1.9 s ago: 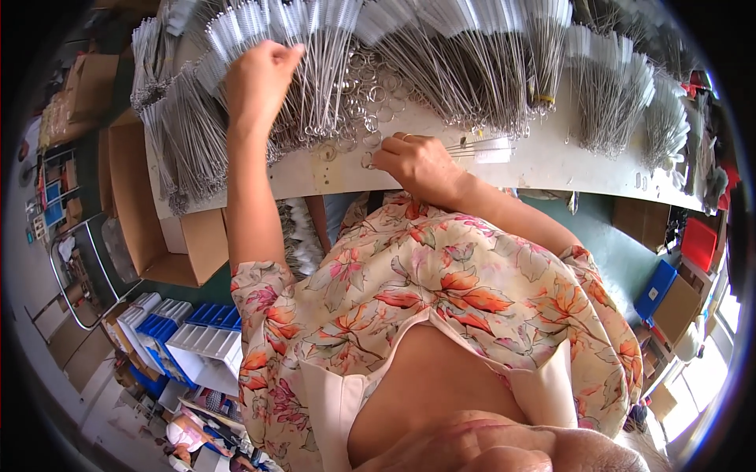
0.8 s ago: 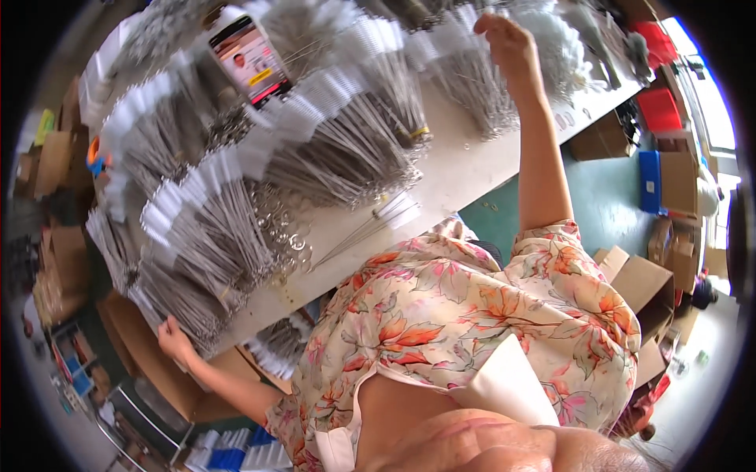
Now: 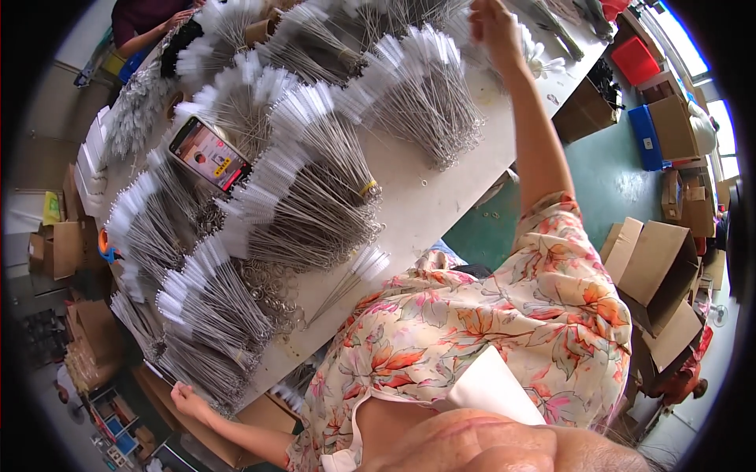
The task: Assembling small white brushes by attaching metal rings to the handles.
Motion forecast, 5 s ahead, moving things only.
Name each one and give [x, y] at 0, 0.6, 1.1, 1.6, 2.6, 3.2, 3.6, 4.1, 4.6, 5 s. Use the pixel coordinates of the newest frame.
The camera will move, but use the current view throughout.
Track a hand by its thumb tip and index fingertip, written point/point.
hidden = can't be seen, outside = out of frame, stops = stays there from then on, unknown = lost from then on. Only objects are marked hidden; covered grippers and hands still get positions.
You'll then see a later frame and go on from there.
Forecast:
set of white brushes on a metal ring: [351, 281] [351, 281] [351, 281] [351, 281] [351, 281] [351, 281] [338, 303] [320, 308] [268, 328] [241, 340]
bunch of white wire brushes: [163, 375] [188, 335] [210, 380] [210, 380] [281, 334] [484, 169] [372, 274] [347, 282] [284, 310] hidden
left hand: [179, 382]/[180, 380] [190, 329]/[200, 316] [203, 327]/[197, 321] [209, 341]/[209, 334] [289, 372]/[234, 323] [289, 321]/[286, 321] [304, 325]/[307, 330] [282, 333]/[279, 325] [266, 329]/[252, 315] [252, 328]/[225, 319]
right hand: [477, 4]/[471, 9] [403, 26]/[381, 29] [229, 234]/[218, 225] [234, 121]/[208, 148] [274, 344]/[270, 340] [431, 198]/[427, 191] [340, 306]/[333, 304] [310, 318]/[308, 315] [281, 310]/[288, 312] [243, 325]/[249, 320]

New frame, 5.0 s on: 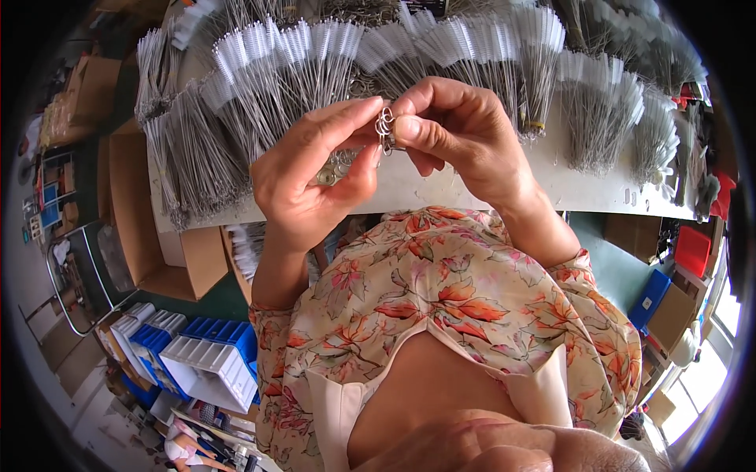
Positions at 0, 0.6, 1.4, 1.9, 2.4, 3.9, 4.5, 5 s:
set of white brushes on a metal ring: [392, 139] [398, 155] [406, 161] [421, 166] [417, 160] [404, 163] [414, 178] [397, 152]
left hand: [372, 139]/[371, 99] [367, 141]/[371, 110] [366, 138]/[363, 101] [378, 132]/[383, 98] [376, 131]/[378, 99] [353, 134]/[355, 125] [365, 154]/[371, 146] [366, 116]/[369, 122]
right hand: [404, 124]/[392, 127] [399, 132]/[391, 142] [395, 147]/[401, 130] [406, 118]/[402, 119] [402, 122]/[397, 131] [391, 139]/[392, 128] [401, 141]/[390, 134] [405, 127]/[392, 129]

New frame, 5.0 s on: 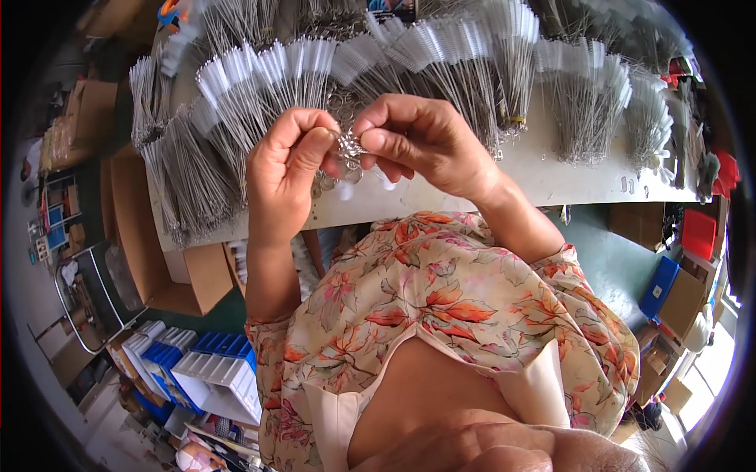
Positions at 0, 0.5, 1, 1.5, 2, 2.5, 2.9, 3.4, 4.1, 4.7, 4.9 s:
set of white brushes on a metal ring: [357, 163] [358, 160] [358, 153] [337, 149] [222, 316] hidden hidden hidden hidden hidden hidden
small bunch of white wire brushes: hidden hidden hidden hidden hidden hidden hidden hidden [168, 58] outside outside
left hand: [332, 131]/[337, 135] [321, 130]/[331, 119] [303, 106]/[326, 102] [280, 101]/[307, 90] [193, 289]/[204, 283] [297, 241]/[298, 234] [251, 246]/[252, 243] [171, 71]/[177, 70] [169, 56]/[173, 58] outside outside
right hand: [368, 137]/[358, 140] [365, 141]/[359, 136] [375, 139]/[366, 138] [343, 135]/[349, 122] [358, 211]/[354, 210] [366, 210]/[368, 211] [362, 220]/[362, 216] [411, 146]/[404, 144] outside outside outside

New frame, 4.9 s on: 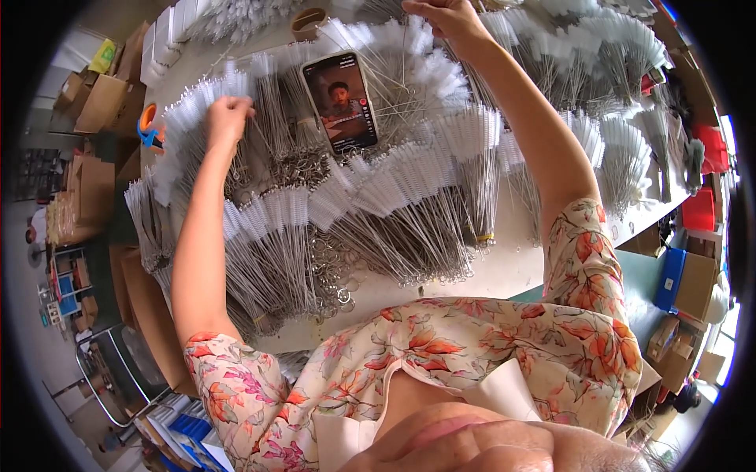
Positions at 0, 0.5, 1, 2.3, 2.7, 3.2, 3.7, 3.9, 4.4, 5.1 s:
small bunch of white wire brushes: [234, 94] [207, 104] [230, 214] [352, 244] [470, 254] [390, 90] [372, 205] [370, 206] [377, 218] [357, 288]
handful of white bristle brushes: hidden hidden [542, 34] [515, 197] [571, 152] [564, 122] [443, 152] [435, 154] [422, 162] hidden
left hand: [252, 100]/[252, 109] [220, 138]/[245, 121] [248, 246]/[281, 237] [390, 257]/[403, 237] [479, 278]/[488, 277] [406, 106]/[396, 94] [413, 220]/[434, 210] [409, 232]/[419, 220] [405, 235]/[410, 211] [355, 305]/[393, 281]
right hand: [408, 7]/[409, 14] [441, 1]/[450, 6] [565, 6]/[565, 18] [529, 186]/[501, 187] [607, 119]/[595, 123] [576, 114]/[563, 118] [450, 146]/[432, 163] [436, 157]/[424, 177] [409, 183]/[419, 195] [487, 23]/[494, 17]

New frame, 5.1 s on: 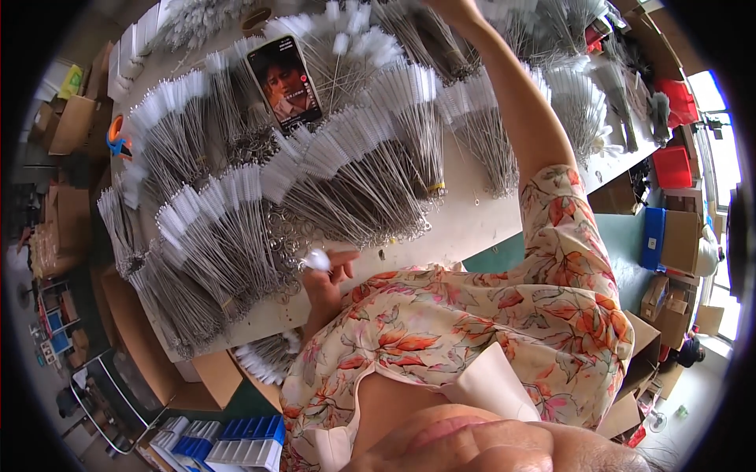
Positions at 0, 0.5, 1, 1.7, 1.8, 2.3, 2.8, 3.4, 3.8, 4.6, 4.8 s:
small bunch of white wire brushes: [315, 262] [309, 261] [296, 242] [225, 178] [240, 164] [321, 268] [378, 265] [469, 234] [359, 258] [355, 263] [309, 259]
handful of white bristle brushes: hidden hidden hidden [364, 56] [292, 128] hidden hidden hidden hidden hidden hidden
left hand: [313, 277]/[354, 253] [302, 278]/[334, 261] [303, 261]/[325, 251] [265, 222]/[277, 199] [279, 208]/[284, 189] [299, 242]/[290, 231] [324, 323]/[297, 289] [324, 246]/[318, 242] [283, 269]/[288, 261] [286, 290]/[275, 275] [279, 289]/[262, 275]
right hand: outside [407, 15]/[413, 8] outside [360, 66]/[322, 71] [276, 168]/[259, 169] [282, 177]/[265, 195] [325, 303]/[318, 298] [412, 262]/[409, 258] [314, 289]/[309, 283] [300, 308]/[295, 304] [282, 281]/[284, 281]

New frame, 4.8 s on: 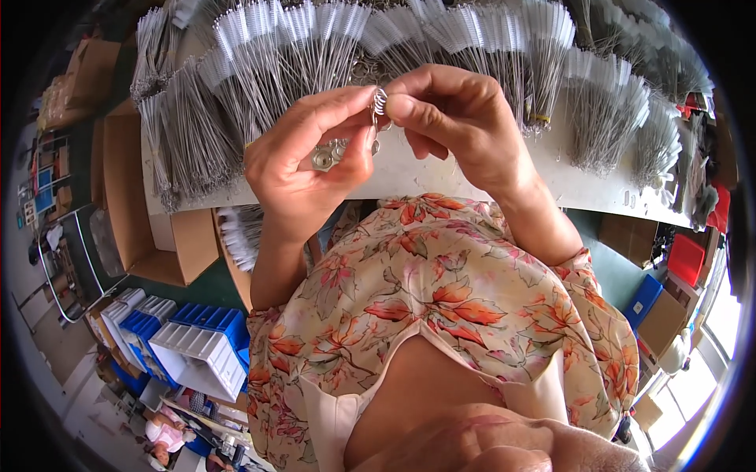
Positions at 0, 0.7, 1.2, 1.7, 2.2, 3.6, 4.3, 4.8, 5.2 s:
small bunch of white wire brushes: [396, 118] [395, 132] [392, 131] [393, 134] [424, 149] [430, 177] stops
metal ring: [377, 109] [372, 123] [369, 126] [363, 121] [361, 121] [361, 181] stops
bunch of long white brushes: hidden hidden hidden hidden hidden [174, 117] [132, 123] [152, 111] [187, 100]
left hand: [362, 125]/[362, 89] [361, 130]/[365, 98] [358, 132]/[365, 101] [353, 127]/[361, 97] [354, 123]/[360, 97] [186, 136]/[180, 140] [148, 142]/[147, 131] [166, 129]/[178, 118] [202, 130]/[220, 115]
right hand: [395, 102]/[385, 111] [396, 131]/[391, 141] [391, 123]/[383, 126] [386, 139]/[385, 129] [388, 143]/[386, 130] [622, 74]/[611, 61] [656, 109]/[652, 101] [654, 132]/[654, 131] [706, 107]/[704, 103]

